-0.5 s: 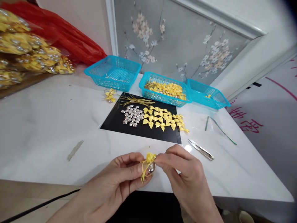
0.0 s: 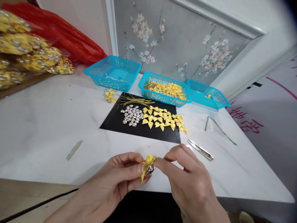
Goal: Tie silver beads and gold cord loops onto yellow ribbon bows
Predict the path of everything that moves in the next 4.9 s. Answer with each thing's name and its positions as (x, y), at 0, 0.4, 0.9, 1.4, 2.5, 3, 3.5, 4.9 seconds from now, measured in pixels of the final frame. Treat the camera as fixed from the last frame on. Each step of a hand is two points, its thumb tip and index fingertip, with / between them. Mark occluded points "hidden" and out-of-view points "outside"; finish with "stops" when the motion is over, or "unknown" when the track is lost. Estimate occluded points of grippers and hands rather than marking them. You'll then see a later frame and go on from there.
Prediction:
yellow ribbon bow with silver bead and gold cord loop: (148, 165) (147, 167) (147, 166) (145, 157) (140, 157) stops
left hand: (150, 167)/(142, 162) (151, 169)/(144, 164) (150, 166)/(142, 162) (149, 158)/(140, 156) (136, 161)/(135, 165) (131, 162)/(135, 167) (130, 162)/(135, 169) (130, 162)/(133, 167)
right hand: (168, 159)/(153, 165) (163, 164)/(154, 175) (160, 164)/(149, 167) (146, 172)/(146, 169) (147, 177)/(136, 189) (143, 177)/(135, 187) (142, 177)/(137, 190) (140, 176)/(132, 189)

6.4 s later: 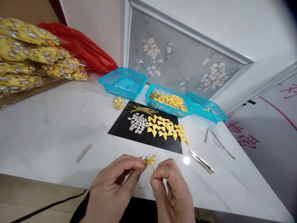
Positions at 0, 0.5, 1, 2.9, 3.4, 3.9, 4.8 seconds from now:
yellow ribbon bow with silver bead and gold cord loop: (148, 162) (150, 163) (148, 166) hidden (158, 179) (153, 165) (154, 161)
left hand: (140, 166)/(146, 173) (139, 169)/(146, 174) (146, 166)/(140, 170) unknown
right hand: (156, 175)/(153, 189) (156, 176)/(153, 189) (151, 177)/(145, 185) unknown

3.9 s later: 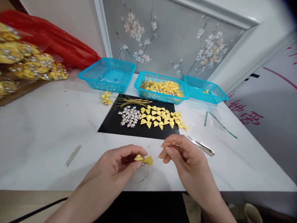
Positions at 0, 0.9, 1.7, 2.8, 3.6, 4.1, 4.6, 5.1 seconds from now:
yellow ribbon bow with silver bead and gold cord loop: (144, 160) (146, 156) (145, 166) (144, 166) (146, 164) (148, 165) (143, 162) (143, 160)
left hand: (147, 157)/(151, 157) (145, 151)/(141, 154) (146, 162)/(145, 153) (138, 167)/(144, 171) (142, 163)/(143, 167) (142, 161)/(145, 170) (141, 157)/(141, 163) (141, 157)/(141, 165)
right hand: (169, 147)/(165, 145) (147, 162)/(145, 169) (170, 141)/(167, 139) (148, 162)/(150, 172) (153, 157)/(150, 162) (164, 157)/(154, 163) (153, 172)/(141, 166) (155, 173)/(143, 163)

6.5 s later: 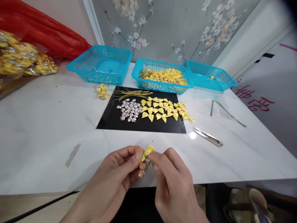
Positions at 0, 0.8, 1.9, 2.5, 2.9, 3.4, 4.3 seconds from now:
yellow ribbon bow with silver bead and gold cord loop: (147, 154) (147, 156) (151, 172) (152, 183) (152, 175) (149, 168) (140, 154)
left hand: (150, 152)/(146, 160) (148, 152)/(145, 165) (147, 165)/(148, 175) (149, 171)/(147, 186) (146, 168)/(148, 179) (138, 164)/(145, 171) (133, 162)/(136, 161)
right hand: (161, 167)/(143, 156) (159, 163)/(145, 163) (154, 148)/(151, 162) (145, 125)/(149, 135) (156, 132)/(157, 133) (149, 172)/(151, 185) (155, 183)/(137, 200)

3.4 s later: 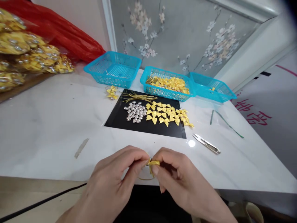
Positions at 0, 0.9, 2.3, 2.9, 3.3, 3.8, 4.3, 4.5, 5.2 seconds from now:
yellow ribbon bow with silver bead and gold cord loop: (152, 164) (145, 151) (152, 158) (148, 155) (153, 159) (149, 161) (149, 163) (149, 163) (151, 148)
left hand: (142, 159)/(149, 166) (138, 157)/(141, 156) (145, 159)/(149, 163) (146, 169)/(155, 177) (154, 164)/(153, 173) (148, 165)/(148, 168) (148, 164)/(148, 170) (148, 165)/(149, 169) (154, 149)/(154, 154)
right hand: (151, 167)/(153, 179) (158, 176)/(141, 189) (180, 154)/(181, 131) (148, 172)/(133, 182) unknown

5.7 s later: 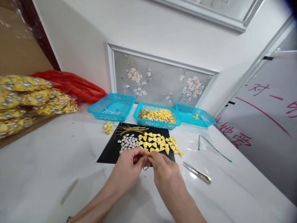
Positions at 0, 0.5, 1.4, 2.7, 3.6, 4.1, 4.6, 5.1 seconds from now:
yellow ribbon bow with silver bead and gold cord loop: (148, 162) (150, 158) (153, 164) (150, 161) (154, 169) (153, 169) (155, 173) (155, 173)
left hand: (153, 158)/(153, 161) (150, 162)/(150, 170) (151, 169)/(150, 177) (149, 165)/(144, 175) (152, 180)/(154, 176) (150, 169)/(148, 181) (150, 176)/(148, 188) (148, 177)/(151, 187)
right hand: (156, 159)/(147, 161) (159, 146)/(156, 154) (163, 145)/(162, 155) (158, 165)/(144, 170) (158, 168)/(155, 161) (160, 166)/(154, 159) (160, 161)/(153, 156) (160, 160)/(152, 162)

